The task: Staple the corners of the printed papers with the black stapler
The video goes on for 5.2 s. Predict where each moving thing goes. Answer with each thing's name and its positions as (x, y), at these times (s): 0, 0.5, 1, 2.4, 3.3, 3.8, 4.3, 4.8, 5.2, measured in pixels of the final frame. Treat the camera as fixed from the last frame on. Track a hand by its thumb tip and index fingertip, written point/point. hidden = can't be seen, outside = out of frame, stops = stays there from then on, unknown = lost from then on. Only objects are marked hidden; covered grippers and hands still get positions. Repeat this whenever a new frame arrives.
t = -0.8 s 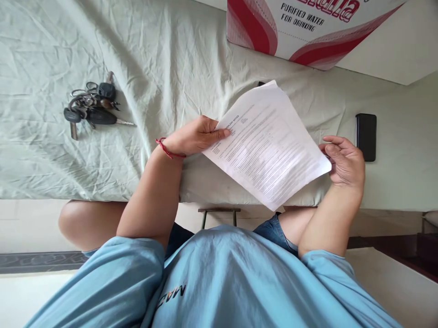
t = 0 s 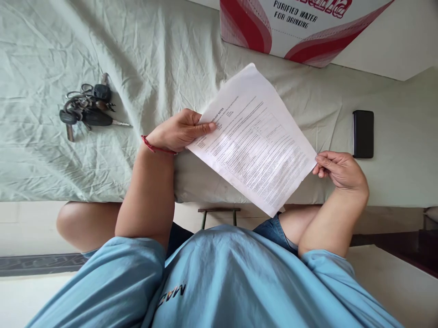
stack of printed white papers: (253, 141) (252, 173) (264, 174) (273, 172) (277, 164) (277, 162) (287, 146) (277, 144) (285, 143)
left hand: (224, 129)/(212, 139) (229, 156)/(208, 156) (229, 144)/(229, 138) (230, 124)/(234, 116) (237, 114)/(238, 109) (239, 124)/(254, 111) (243, 107)/(237, 135) (253, 119)/(233, 132) (247, 118)/(239, 127)
right hand: (312, 156)/(312, 165) (289, 176)/(279, 160) (283, 150)/(293, 160) (292, 149)/(298, 154) (300, 145)/(304, 151) (299, 142)/(302, 147) (315, 138)/(312, 136) (303, 133)/(312, 132) (323, 127)/(323, 140)

